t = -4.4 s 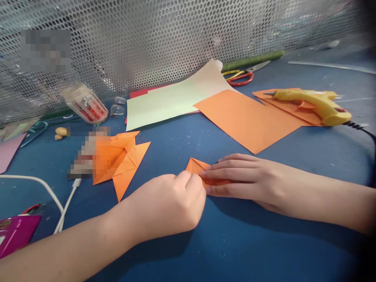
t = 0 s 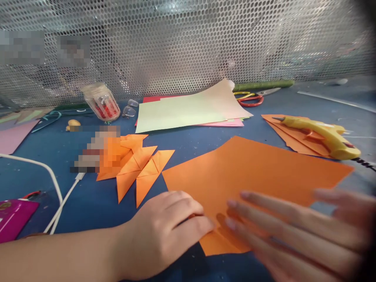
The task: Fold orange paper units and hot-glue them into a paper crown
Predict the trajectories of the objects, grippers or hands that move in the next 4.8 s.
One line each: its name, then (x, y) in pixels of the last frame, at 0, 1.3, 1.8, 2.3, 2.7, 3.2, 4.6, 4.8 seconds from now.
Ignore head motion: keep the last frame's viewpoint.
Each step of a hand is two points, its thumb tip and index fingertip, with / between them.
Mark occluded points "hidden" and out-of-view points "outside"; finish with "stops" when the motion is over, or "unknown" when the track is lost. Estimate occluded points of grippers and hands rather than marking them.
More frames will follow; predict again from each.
orange paper sheet: (247, 184) (240, 189) (237, 188) (236, 186) (235, 187) (234, 187) (235, 187) (229, 183)
left hand: (196, 220)/(208, 225) (211, 255)/(204, 194) (206, 248)/(197, 193) (204, 245)/(194, 202) (208, 250)/(212, 199) (204, 248)/(198, 194) (184, 236)/(193, 200) (180, 235)/(192, 203)

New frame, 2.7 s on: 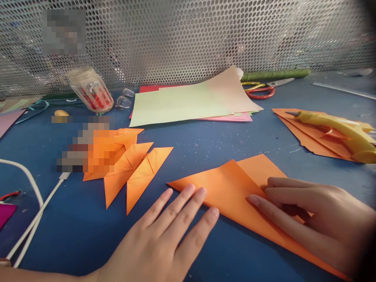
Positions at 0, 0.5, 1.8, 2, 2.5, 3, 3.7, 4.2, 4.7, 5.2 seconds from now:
left hand: (209, 275)/(214, 209) (204, 272)/(198, 202) (180, 253)/(192, 210) (175, 251)/(191, 212) (195, 265)/(188, 211) (192, 266)/(190, 216) (171, 252)/(193, 210) (189, 269)/(188, 211) (198, 272)/(190, 214) (196, 262)/(194, 207)

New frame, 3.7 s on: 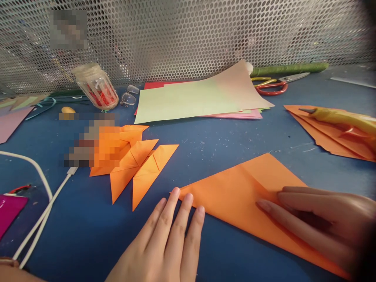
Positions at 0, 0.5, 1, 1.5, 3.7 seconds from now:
left hand: (177, 249)/(200, 209) (197, 268)/(195, 209) (206, 270)/(197, 212) (204, 261)/(200, 205) (209, 265)/(206, 206)

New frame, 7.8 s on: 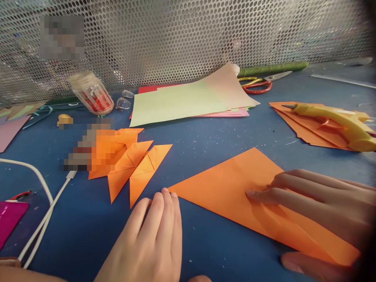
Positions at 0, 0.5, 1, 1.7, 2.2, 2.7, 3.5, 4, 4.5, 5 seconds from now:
orange paper sheet: (247, 193) (245, 206) (244, 218) (228, 232) (231, 218) (228, 209) (221, 200) (220, 199) (217, 199) (216, 198)
left hand: (201, 269)/(175, 198) (191, 242)/(192, 241) (208, 270)/(232, 252) outside/(208, 198) (217, 254)/(202, 223) (187, 207)/(194, 179) (179, 201)/(209, 202) (189, 234)/(221, 237) (196, 213)/(203, 217) (196, 199)/(203, 169)

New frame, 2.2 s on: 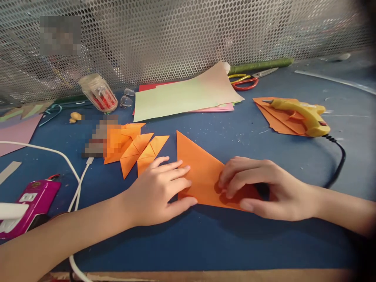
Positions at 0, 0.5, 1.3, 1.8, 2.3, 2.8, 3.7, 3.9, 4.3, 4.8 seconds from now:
orange paper sheet: (207, 180) (205, 175) (203, 171) stops
left hand: (196, 200)/(190, 188) (178, 175)/(183, 156) (173, 173)/(194, 173) (180, 192)/(202, 194) (185, 179)/(190, 183) (187, 173)/(193, 154) (185, 184)/(202, 192) (185, 186)/(199, 194) (195, 186)/(197, 193) (186, 186)/(181, 197)
right hand: (236, 209)/(228, 204) (230, 185)/(230, 186) (232, 174)/(218, 179) (234, 179)/(213, 182) (231, 181)/(209, 176) (229, 174)/(208, 161) (238, 185)/(209, 189) (239, 184)/(211, 188) (236, 184)/(205, 188) (244, 182)/(224, 196)

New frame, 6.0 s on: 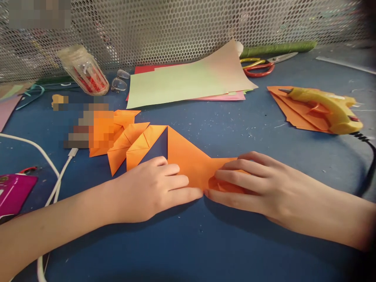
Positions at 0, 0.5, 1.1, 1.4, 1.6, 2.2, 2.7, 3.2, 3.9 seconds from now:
orange paper sheet: (201, 170) (202, 170) (203, 170) (203, 170) (209, 175) (237, 225) (229, 210) (225, 212) (210, 213)
left hand: (176, 184)/(196, 192) (172, 185)/(177, 193) (155, 179)/(153, 200) (155, 160)/(188, 153) (154, 156)/(185, 142) (185, 186)/(190, 176) (208, 273)/(244, 246) (204, 241)/(190, 236) (210, 218)/(201, 167)
right hand: (245, 186)/(209, 193) (270, 183)/(231, 198) (277, 182)/(276, 205) (233, 190)/(214, 150) (234, 199)/(212, 168) (284, 178)/(210, 143) (232, 166)/(214, 152) (231, 165)/(217, 165) (230, 181)/(211, 180)

